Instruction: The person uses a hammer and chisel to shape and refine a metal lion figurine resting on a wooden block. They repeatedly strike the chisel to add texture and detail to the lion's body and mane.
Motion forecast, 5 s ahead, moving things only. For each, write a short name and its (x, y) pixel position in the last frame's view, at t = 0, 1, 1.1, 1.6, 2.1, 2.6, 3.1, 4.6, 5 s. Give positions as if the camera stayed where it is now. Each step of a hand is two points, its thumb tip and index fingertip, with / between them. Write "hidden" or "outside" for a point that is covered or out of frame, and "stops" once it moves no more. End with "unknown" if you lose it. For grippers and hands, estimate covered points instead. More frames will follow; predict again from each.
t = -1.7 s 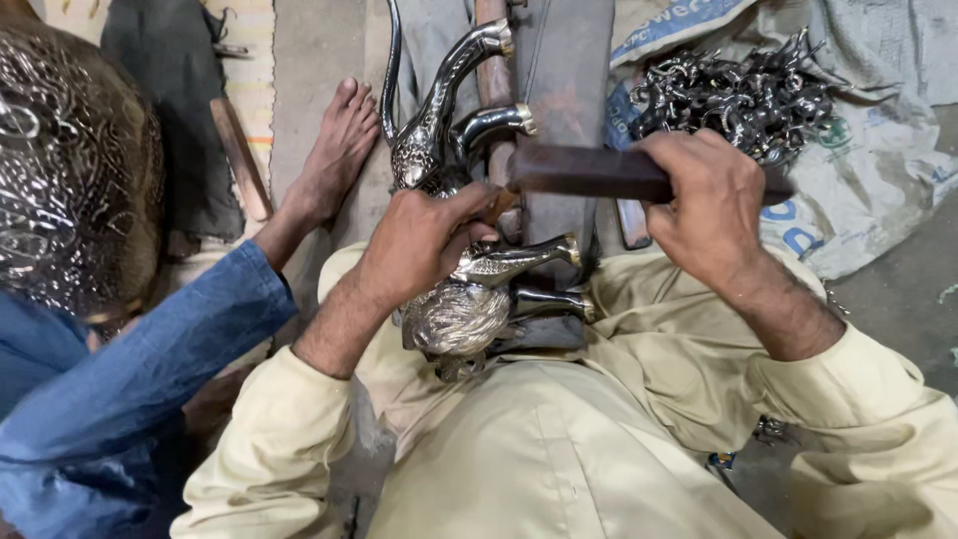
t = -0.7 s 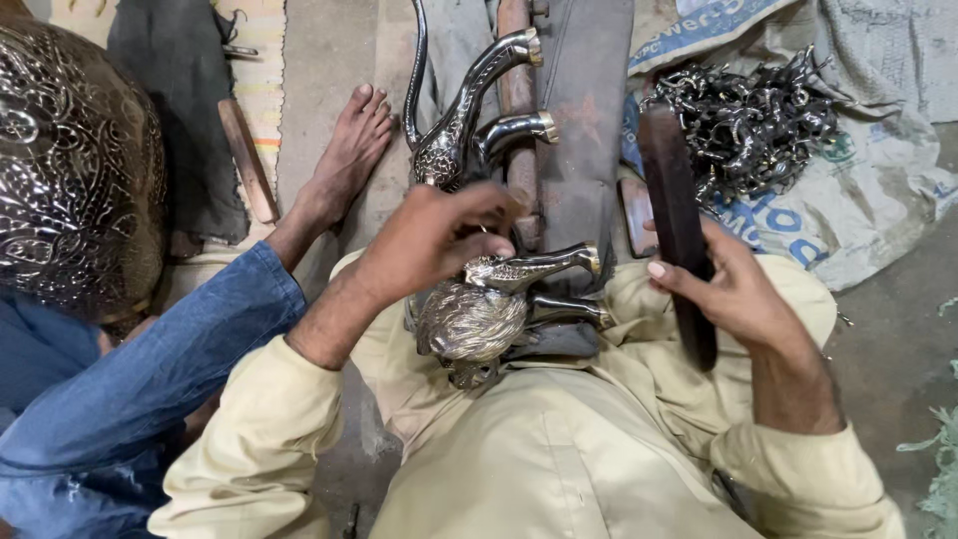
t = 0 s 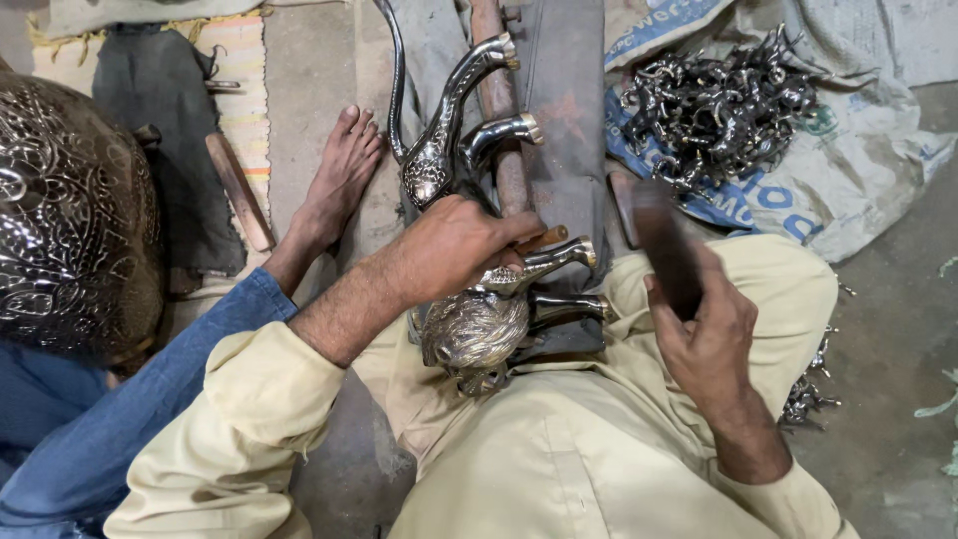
dark wooden mallet bar: (672, 262) (689, 259) (656, 269) (649, 276) (673, 287) (720, 279) (662, 286) (667, 310) (706, 255)
small brown chisel: (539, 241) (539, 245) (540, 245) (539, 236) (555, 251) (556, 257) (560, 252) (421, 225) (483, 218)
left hand: (521, 262)/(537, 228) (518, 263)/(534, 230) (517, 267)/(535, 234) (523, 267)/(535, 231) (528, 270)/(554, 236) (532, 273)/(557, 242) (531, 272)/(556, 242) (445, 253)/(433, 213) (487, 242)/(481, 199)
right hand: (657, 307)/(670, 245) (665, 280)/(692, 242) (663, 288)/(679, 243) (645, 312)/(659, 268) (658, 304)/(686, 271) (660, 297)/(685, 266) (669, 304)/(691, 272) (638, 307)/(648, 287) (677, 275)/(672, 235)

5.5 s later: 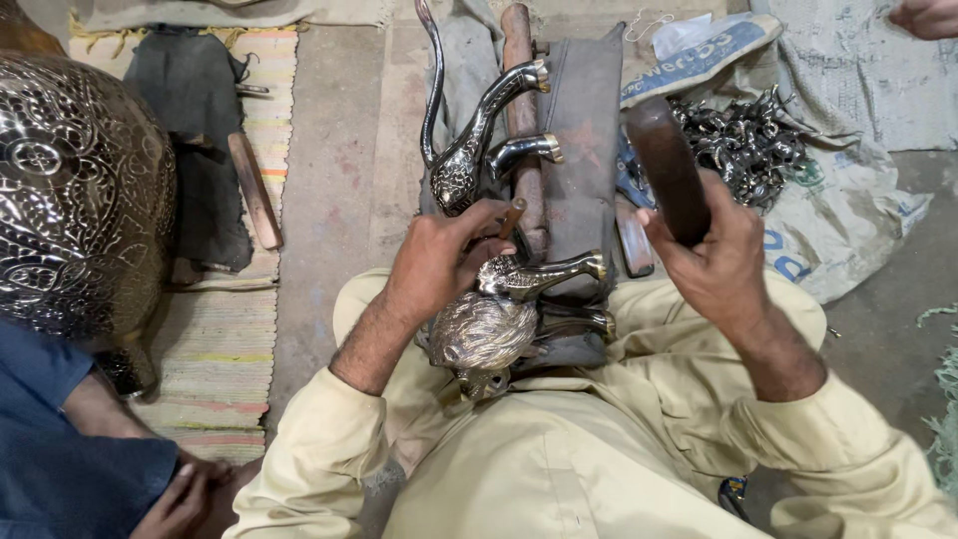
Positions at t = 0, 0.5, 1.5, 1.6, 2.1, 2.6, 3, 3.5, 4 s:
dark wooden mallet bar: (677, 187) (650, 184) (658, 188) (656, 169) (714, 153) (671, 203) (663, 167) (665, 177) (689, 294)
small brown chisel: (509, 220) (510, 215) (511, 212) (519, 213) (524, 217) (522, 215) (515, 212) (515, 206) (430, 234)
left hand: (511, 246)/(508, 204) (509, 242)/(509, 201) (508, 240)/(511, 204) (509, 239)/(514, 200) (511, 244)/(520, 202) (510, 246)/(517, 208) (509, 236)/(510, 195) (507, 239)/(512, 204) (457, 253)/(442, 224)
right hand: (641, 221)/(657, 183) (660, 207)/(658, 161) (663, 203)/(667, 168) (655, 192)/(669, 163) (673, 200)/(689, 172) (683, 221)/(685, 183) (677, 205)/(670, 161) (677, 218)/(680, 174) (659, 303)/(659, 287)

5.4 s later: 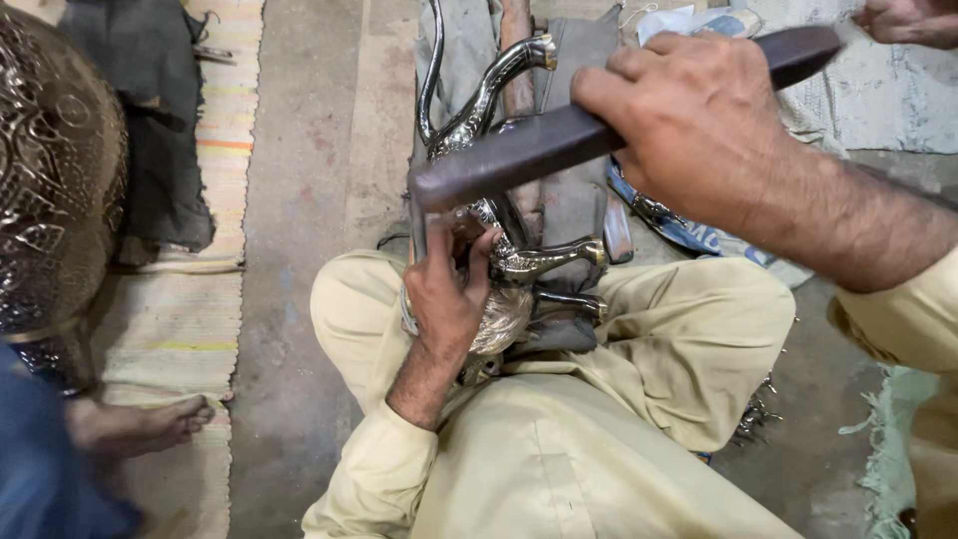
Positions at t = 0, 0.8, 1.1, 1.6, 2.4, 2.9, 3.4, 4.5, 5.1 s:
dark wooden mallet bar: (629, 118) (583, 90) (624, 112) (608, 119) (595, 78) (615, 132) (613, 127) (673, 137) (659, 155)
small brown chisel: (460, 229) (463, 226) (466, 239) (467, 234) (461, 237) (464, 247) (466, 245) (478, 240) (458, 236)
left hand: (488, 233)/(461, 215) (490, 235)/(465, 217) (489, 237)/(466, 218) (487, 235)/(464, 210) (488, 242)/(469, 227) (487, 245)/(470, 234) (486, 244)/(470, 223) (483, 253)/(476, 221) (468, 247)/(470, 215)
right hand: (614, 129)/(598, 111) (616, 127)/(595, 91) (614, 128)/(594, 105) (613, 129)/(599, 97) (613, 135)/(598, 106) (620, 139)/(601, 117) (624, 140)/(602, 104) (653, 160)/(634, 125) (688, 167)/(680, 136)

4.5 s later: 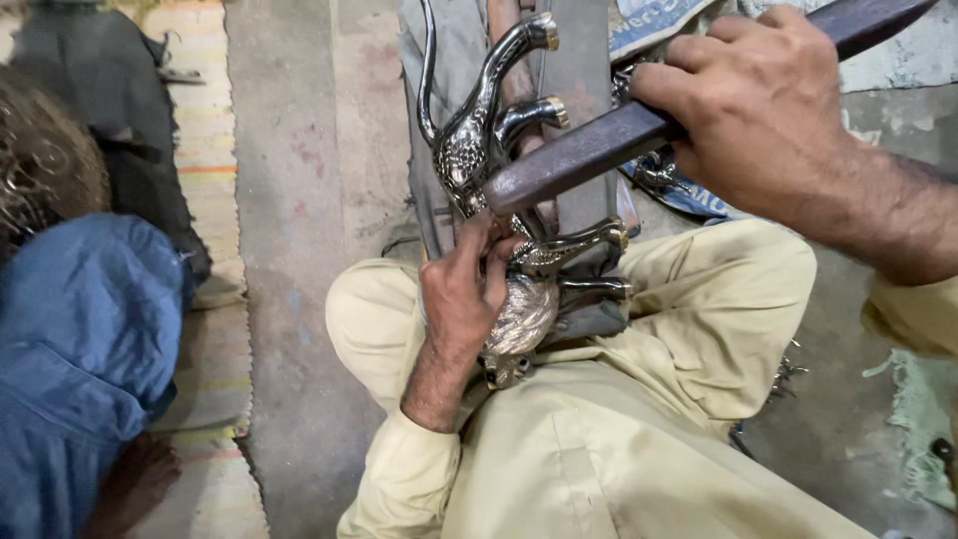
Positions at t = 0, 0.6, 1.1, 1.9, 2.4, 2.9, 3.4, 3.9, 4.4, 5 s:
dark wooden mallet bar: (696, 102) (676, 121) (682, 308) (705, 187) (727, 122) (716, 170) (706, 173) (737, 180) (645, 246) (673, 238)
small brown chisel: (493, 229) (473, 228) (434, 220) (524, 210) (531, 201) (531, 197) (537, 205) (537, 214) (549, 212) (554, 214)
left hand: (498, 242)/(489, 210) (484, 238)/(485, 204) (455, 243)/(441, 206) (521, 232)/(531, 196) (525, 232)/(526, 191) (524, 231)/(527, 191) (499, 229)/(531, 192) (513, 237)/(538, 200) (530, 237)/(552, 197) (536, 240)/(554, 198)
right hand: (675, 128)/(655, 93) (707, 131)/(698, 99) (652, 303)/(653, 298) (702, 205)/(695, 159) (713, 172)/(734, 126) (723, 187)/(711, 146) (719, 189)/(715, 146) (716, 206)/(745, 164) (641, 299)/(658, 240) (682, 272)/(687, 203)

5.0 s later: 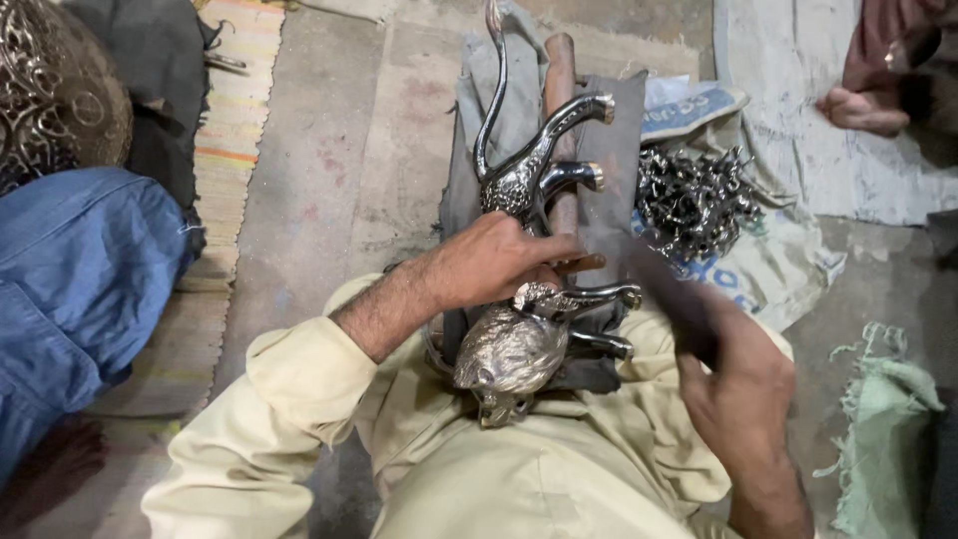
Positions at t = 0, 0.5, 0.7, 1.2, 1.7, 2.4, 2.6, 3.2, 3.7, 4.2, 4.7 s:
dark wooden mallet bar: (681, 307) (689, 303) (686, 306) (675, 302) (648, 357) (636, 349) (633, 351) (627, 288) (650, 341) (655, 402) (639, 399)
small brown chisel: (578, 265) (572, 260) (573, 261) (554, 247) (489, 283) (483, 287) (456, 288) (421, 319) (426, 301) (495, 281) (433, 314)
metal lion figurine: (512, 246) (512, 246) (512, 246) (512, 246) (512, 246) (512, 246) (512, 246) (502, 267) (532, 278) (589, 301) (574, 301)
left hand: (556, 285)/(580, 251) (551, 284)/(580, 249) (548, 281)/(576, 249) (543, 263)/(572, 229) (513, 305)/(504, 280) (509, 304)/(496, 273) (483, 310)/(468, 278) (431, 348)/(426, 363) (429, 312)/(425, 343) (518, 289)/(481, 304) (397, 318)/(383, 352)
right hand: (684, 340)/(699, 278) (696, 336)/(710, 292) (693, 347)/(708, 297) (677, 333)/(694, 286) (622, 349)/(632, 342) (613, 341)/(626, 336) (611, 345)/(622, 341) (588, 309)/(589, 292) (605, 361)/(604, 344) (609, 407)/(610, 388) (594, 410)/(590, 382)

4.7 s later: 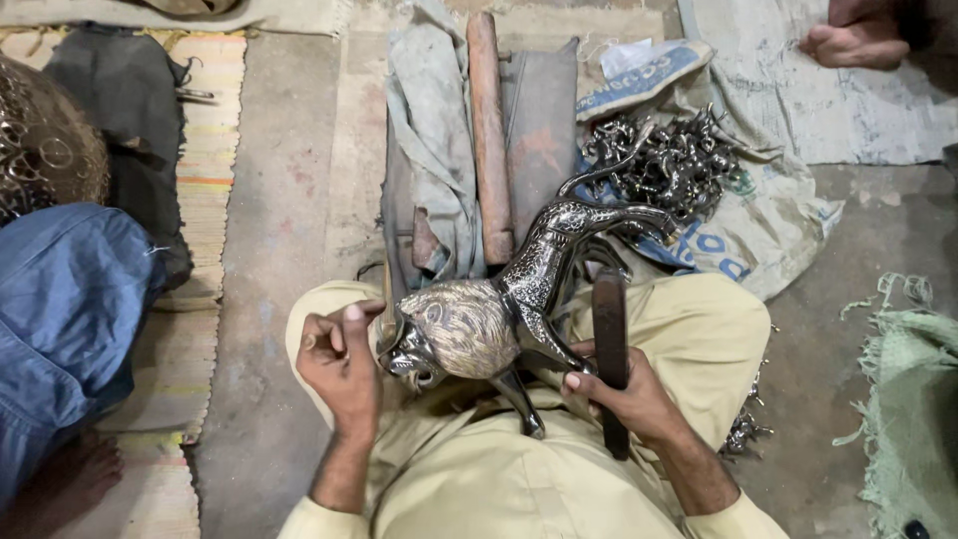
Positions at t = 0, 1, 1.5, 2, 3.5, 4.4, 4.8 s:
dark wooden mallet bar: (612, 364) (618, 342) (631, 301) (624, 260) (653, 216) (630, 205) (619, 208)
small brown chisel: (386, 299) (326, 284) (461, 275) (506, 269) (504, 274) (497, 275) (504, 270)
metal lion figurine: (536, 274) (523, 248) stops
left hand: (349, 306)/(341, 340) (324, 295)/(340, 288) (480, 297)/(473, 261) (506, 293)/(506, 257) (503, 294)/(499, 262) stops
right hand: (566, 379)/(565, 353) (586, 354)/(589, 349) (614, 331)/(607, 323) (624, 296)/(625, 263) (650, 218)/(636, 195) (629, 202)/(616, 184) (631, 210)/(614, 187)

